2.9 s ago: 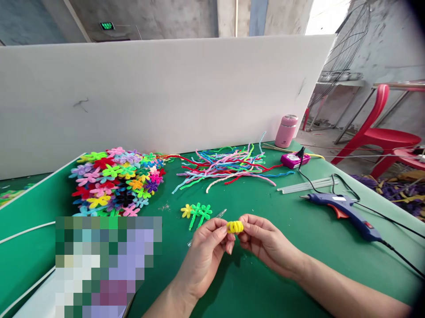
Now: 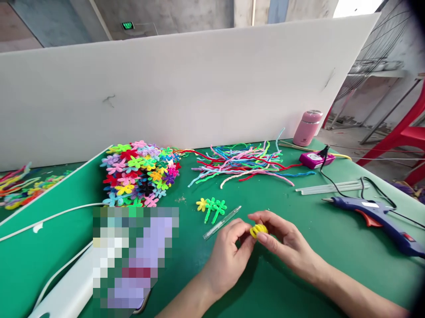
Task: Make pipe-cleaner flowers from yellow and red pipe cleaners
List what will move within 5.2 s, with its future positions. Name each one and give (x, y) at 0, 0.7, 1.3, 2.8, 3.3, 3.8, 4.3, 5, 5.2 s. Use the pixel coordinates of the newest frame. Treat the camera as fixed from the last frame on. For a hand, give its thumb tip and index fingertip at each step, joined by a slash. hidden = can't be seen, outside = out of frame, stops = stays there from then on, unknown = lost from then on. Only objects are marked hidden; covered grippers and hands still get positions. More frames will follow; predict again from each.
coiled yellow pipe cleaner: (258, 231) (258, 230) (254, 227) (250, 223) (250, 225) (249, 227) (255, 226) (256, 227) (254, 224)
left hand: (256, 231)/(262, 243) (258, 234)/(250, 249) (257, 231)/(256, 245) (252, 227)/(251, 225) unknown
right hand: (257, 234)/(250, 222) (257, 235)/(250, 227) (260, 223)/(253, 222) unknown

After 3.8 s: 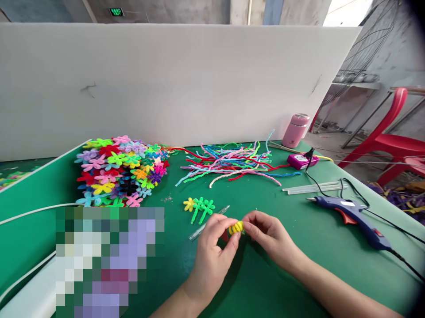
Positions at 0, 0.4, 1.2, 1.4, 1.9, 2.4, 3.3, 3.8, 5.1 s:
left hand: (237, 232)/(240, 225) (238, 225)/(240, 233) (235, 226)/(237, 230) (234, 222)/(237, 227) (242, 231)/(245, 231) (245, 230)/(250, 224) (246, 233)/(249, 238) (247, 231)/(246, 247) (245, 234)/(243, 232)
right hand: (244, 222)/(244, 230) (248, 222)/(247, 231) (247, 226)/(246, 229) (247, 221)/(248, 226) (246, 225)/(249, 235) (249, 224)/(251, 233) (247, 227)/(246, 230) (247, 230)/(248, 234) (245, 232)/(243, 229)

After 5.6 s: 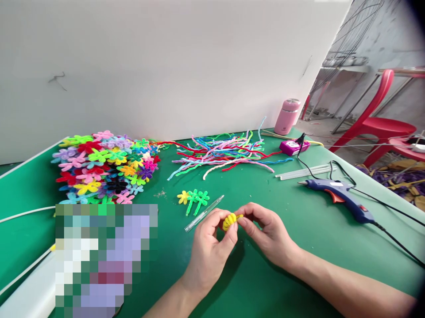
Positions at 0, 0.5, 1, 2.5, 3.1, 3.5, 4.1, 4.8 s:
coiled yellow pipe cleaner: (230, 221) (231, 220) (232, 220) (245, 235) (234, 223) (234, 223) (231, 219) (231, 214)
left hand: (236, 223)/(237, 224) (239, 222)/(239, 225) (242, 224)/(238, 232) (238, 236)/(246, 239) (244, 227)/(237, 237) (241, 226)/(242, 236) (241, 221)/(239, 229) (236, 217)/(236, 226)
right hand: (240, 220)/(236, 221) (241, 218)/(239, 222) (243, 223)/(239, 224) (244, 228)/(250, 236) (245, 224)/(249, 234) (240, 220)/(249, 231) (237, 217)/(243, 229) (240, 209)/(246, 224)

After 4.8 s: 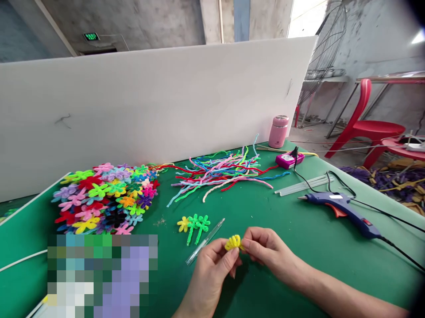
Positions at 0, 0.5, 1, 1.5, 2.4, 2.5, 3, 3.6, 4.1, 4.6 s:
coiled yellow pipe cleaner: (233, 243) (236, 247) (239, 248) (233, 245) (232, 242) (232, 242) (236, 248) (238, 250) (239, 253) (233, 244)
left hand: (239, 247)/(240, 257) (245, 251)/(242, 264) (240, 257)/(241, 242) (239, 250)/(243, 243) (231, 238)/(237, 244) (231, 239)/(236, 241) (238, 255)/(243, 245) (240, 256)/(242, 250) (239, 255)/(244, 253) (237, 249)/(237, 248)
right hand: (241, 237)/(250, 254) (243, 241)/(243, 242) (243, 240)/(245, 249) (241, 242)/(244, 247) (239, 247)/(241, 254) (239, 246)/(239, 249) (243, 244)/(247, 254) (243, 240)/(248, 251) (244, 240)/(249, 253) (242, 240)/(244, 246)

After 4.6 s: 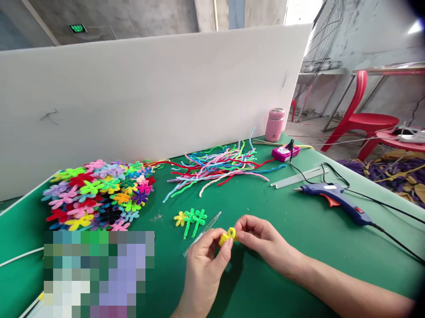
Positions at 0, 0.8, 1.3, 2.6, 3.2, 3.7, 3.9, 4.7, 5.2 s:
coiled yellow pipe cleaner: (228, 236) (229, 240) (230, 240) (232, 249) (243, 262) (234, 251) (234, 254) (232, 245) (227, 238)
left hand: (232, 240)/(232, 239) (235, 241)/(235, 250) (235, 241)/(237, 247) (240, 248)/(234, 257) (237, 263)/(245, 270) (236, 243)/(232, 258) (237, 248)/(233, 262) (236, 242)/(233, 254) (229, 237)/(229, 248)
right hand: (236, 231)/(239, 237) (236, 239)/(236, 240) (236, 238)/(237, 241) (240, 248)/(237, 249) (246, 255)/(252, 263) (240, 249)/(235, 248) (241, 250)/(240, 254) (237, 228)/(242, 244) (232, 246)/(238, 255)

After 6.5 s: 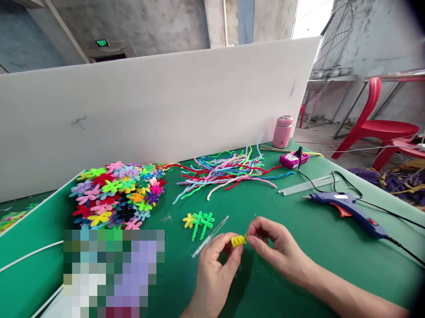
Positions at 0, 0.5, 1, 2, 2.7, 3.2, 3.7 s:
right hand: (248, 238)/(250, 242) (247, 240)/(252, 251) (246, 241)/(251, 250) (246, 240)/(249, 249) (247, 235)/(250, 247) (246, 232)/(248, 243) (242, 240)/(248, 253)

